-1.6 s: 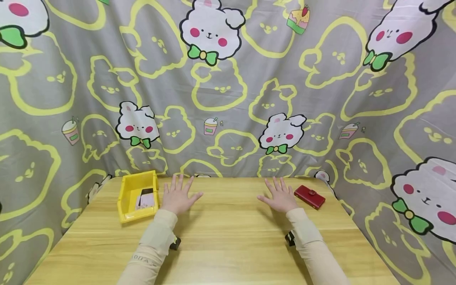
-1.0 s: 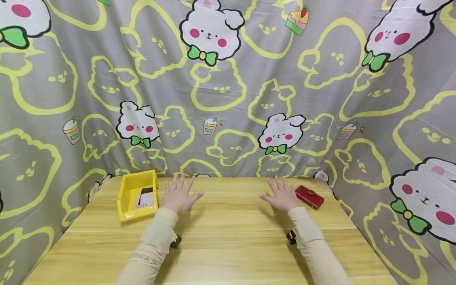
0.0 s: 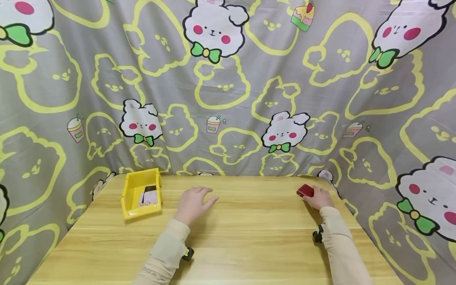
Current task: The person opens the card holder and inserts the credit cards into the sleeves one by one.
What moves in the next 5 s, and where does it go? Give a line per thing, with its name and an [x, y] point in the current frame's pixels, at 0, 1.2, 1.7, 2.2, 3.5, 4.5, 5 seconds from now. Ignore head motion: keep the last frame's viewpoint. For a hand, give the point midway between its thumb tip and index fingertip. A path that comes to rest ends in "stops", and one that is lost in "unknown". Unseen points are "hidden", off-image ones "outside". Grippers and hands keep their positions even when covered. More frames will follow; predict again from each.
red card holder: [308, 192] [271, 199] [251, 205] [236, 209] [224, 213] stops
left hand: [215, 196] [219, 197] [219, 194] [224, 204] [220, 214] stops
right hand: [310, 193] [274, 203] [256, 207] [239, 213] [227, 213] [246, 202] [242, 209]

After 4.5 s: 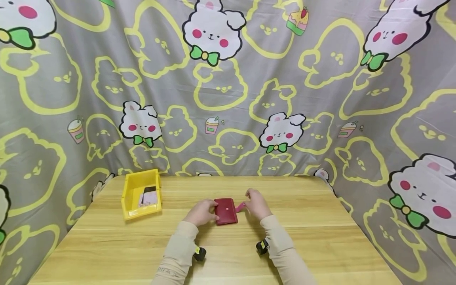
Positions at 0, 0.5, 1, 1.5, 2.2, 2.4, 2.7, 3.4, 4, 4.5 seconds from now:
red card holder: [226, 211] [226, 211] [226, 212] [226, 209] [227, 208] [226, 209] [224, 209] [216, 210] stops
left hand: [218, 213] [218, 213] [218, 213] [232, 216] [233, 209] [229, 207] [221, 206] [200, 214] [199, 213] [184, 203]
right hand: [245, 201] [241, 208] [240, 217] stops

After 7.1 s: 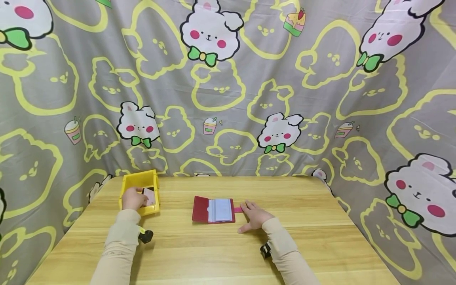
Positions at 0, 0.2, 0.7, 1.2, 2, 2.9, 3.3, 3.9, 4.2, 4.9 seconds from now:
pale pink credit card: [149, 197] [148, 196] [143, 187] [162, 179] [202, 198] [209, 209] [209, 209] [211, 210] [213, 210] [221, 210]
left hand: [142, 196] [141, 196] [136, 185] [154, 178] [196, 198] [203, 210] [204, 210] [205, 210] [207, 210] [215, 210]

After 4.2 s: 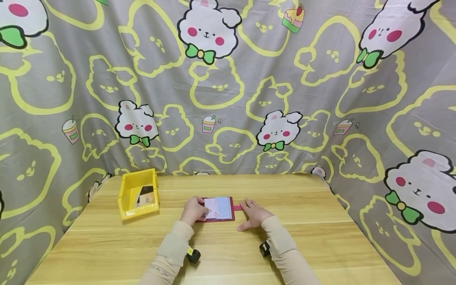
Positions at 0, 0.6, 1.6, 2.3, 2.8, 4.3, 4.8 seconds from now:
pale pink credit card: [212, 208] [220, 208] [221, 208] [222, 208] [221, 205] [205, 208] [205, 208]
left hand: [207, 208] [214, 209] [215, 212] [216, 218] [221, 218] [172, 208] [144, 185]

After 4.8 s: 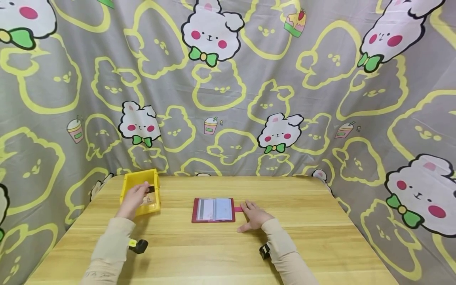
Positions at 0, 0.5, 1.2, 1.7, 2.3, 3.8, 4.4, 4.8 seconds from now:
yellow-beige credit card: [148, 199] [148, 199] [148, 198] [149, 197] [148, 196] [174, 187] [205, 194] [215, 199]

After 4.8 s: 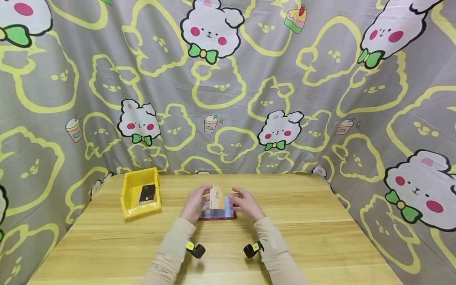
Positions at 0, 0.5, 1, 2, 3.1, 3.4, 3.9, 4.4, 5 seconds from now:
yellow-beige credit card: [217, 197] [223, 201] [228, 197] [230, 197] [222, 202] [221, 204] [220, 204] [220, 205] [216, 206]
left hand: [209, 187] [214, 190] [204, 183] [199, 211] stops
right hand: [231, 194] [229, 199] [234, 197] [236, 196] [227, 201] [225, 202] [225, 204] [225, 205] [221, 206]

